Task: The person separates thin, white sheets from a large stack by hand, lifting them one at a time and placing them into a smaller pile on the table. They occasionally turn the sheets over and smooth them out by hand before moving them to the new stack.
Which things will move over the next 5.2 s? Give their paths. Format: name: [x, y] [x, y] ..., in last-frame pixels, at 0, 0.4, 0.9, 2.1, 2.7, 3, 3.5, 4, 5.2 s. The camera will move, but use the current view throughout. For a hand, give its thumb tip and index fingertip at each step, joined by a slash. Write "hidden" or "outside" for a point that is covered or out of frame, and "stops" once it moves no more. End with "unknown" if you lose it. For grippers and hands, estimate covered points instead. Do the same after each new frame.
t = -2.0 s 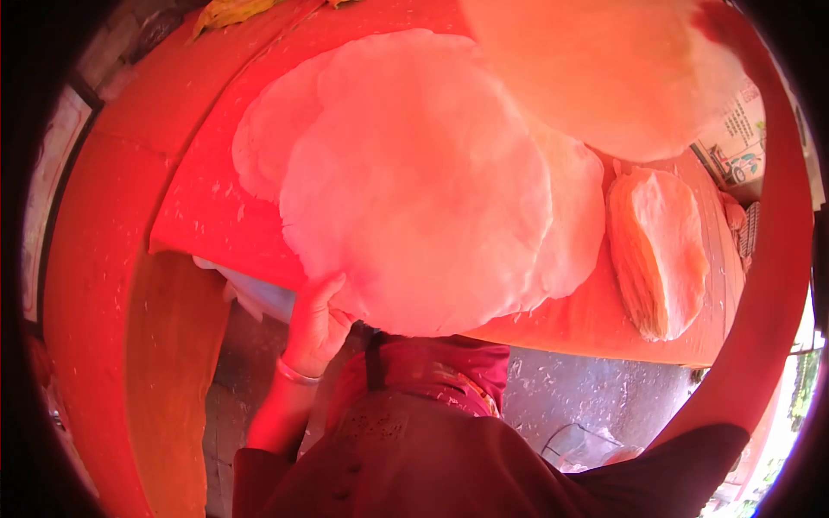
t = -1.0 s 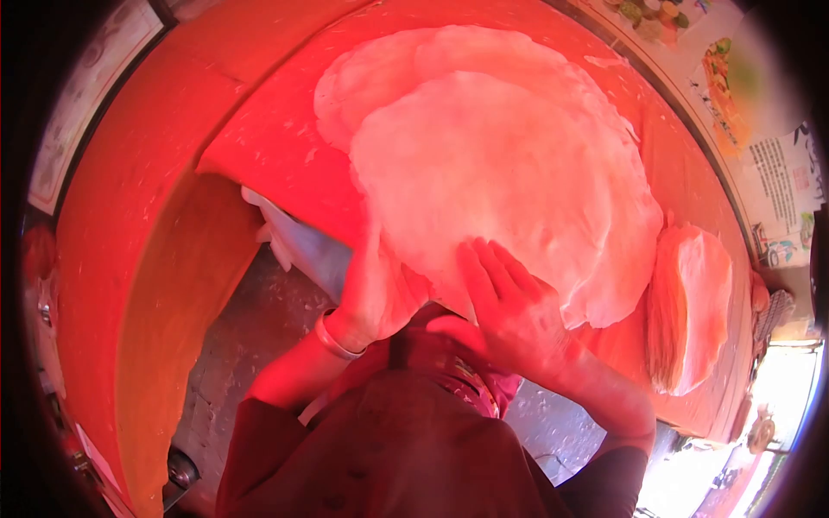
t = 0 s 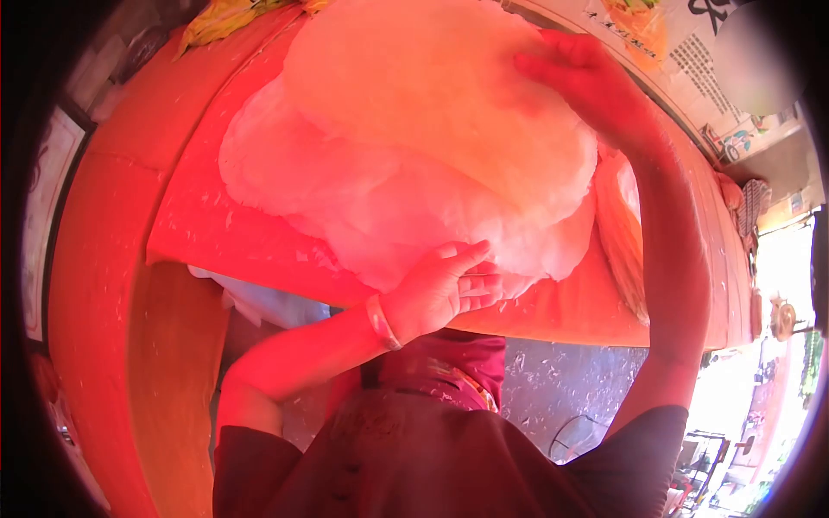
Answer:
thin white round sheets: [460, 214] [476, 212] [437, 184] [452, 230] [488, 221] [591, 209] [668, 238] [671, 236] [660, 226]
left hand: [481, 243]/[484, 252] [416, 227]/[418, 229] [360, 246]/[390, 236] [351, 295]/[363, 274] [344, 231]/[353, 216] [438, 169]/[439, 147] [636, 195]/[637, 191] [636, 199]/[635, 175] [404, 158]/[403, 121]
right hand: [519, 62]/[504, 56] outside [506, 252]/[474, 216] [555, 289]/[542, 271] [570, 259]/[602, 230] [675, 224]/[701, 188] [695, 298]/[710, 297] [693, 292]/[719, 292] [651, 262]/[659, 248]

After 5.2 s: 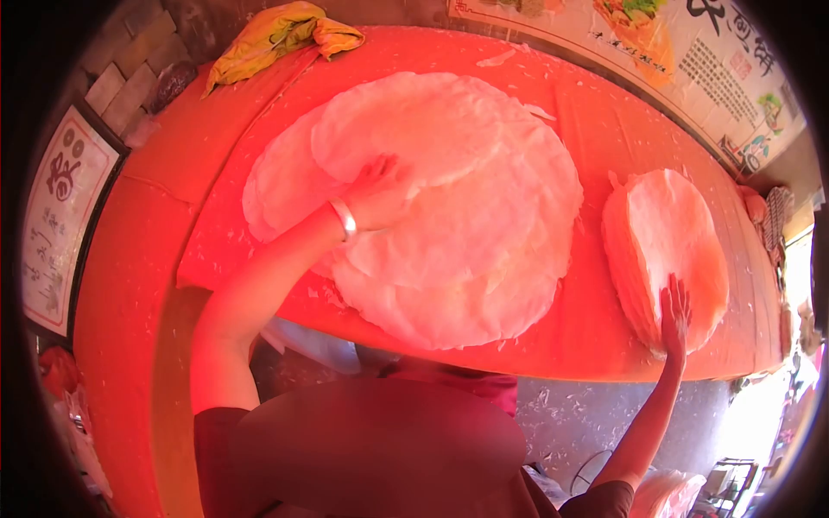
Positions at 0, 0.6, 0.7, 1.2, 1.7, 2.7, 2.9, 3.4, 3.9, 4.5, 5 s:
thin white round sheets: [408, 129] [377, 132] [428, 194] [461, 266] [453, 248] [474, 254] [419, 249] [388, 258] [341, 279] [368, 270] [327, 264]
single thin white round sheet: hidden hidden hidden hidden hidden [496, 226] [568, 166] [484, 105] hidden hidden hidden
left hand: [407, 202]/[406, 167] [402, 124]/[412, 117] [412, 231]/[437, 203] [344, 296]/[344, 269] [387, 302]/[403, 287] [391, 289]/[406, 281] [338, 259]/[352, 246] [293, 282]/[310, 272] [282, 317]/[310, 295] [285, 292]/[317, 279] [269, 337]/[275, 326]
right hand: [664, 293]/[673, 277] [665, 294]/[673, 278] [664, 294]/[673, 277] [502, 353]/[518, 293] [464, 349]/[453, 317] [563, 189]/[554, 195] [657, 129]/[645, 123] [496, 167]/[466, 149] [470, 308]/[439, 291] [416, 392]/[396, 317] [405, 286]/[354, 252]

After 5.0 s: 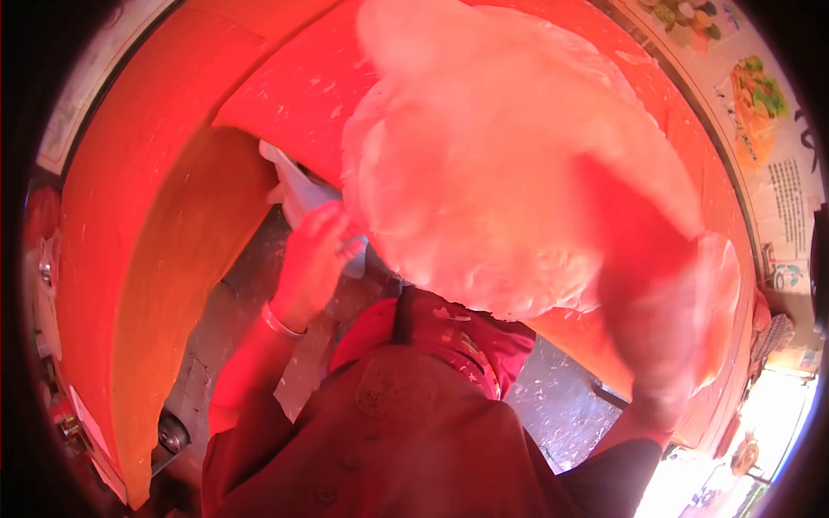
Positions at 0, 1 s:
thin white round sheets: [499, 162] [487, 185]
left hand: [336, 214]/[344, 203] [412, 237]/[424, 210]
right hand: [625, 238]/[600, 177] [430, 328]/[475, 224]

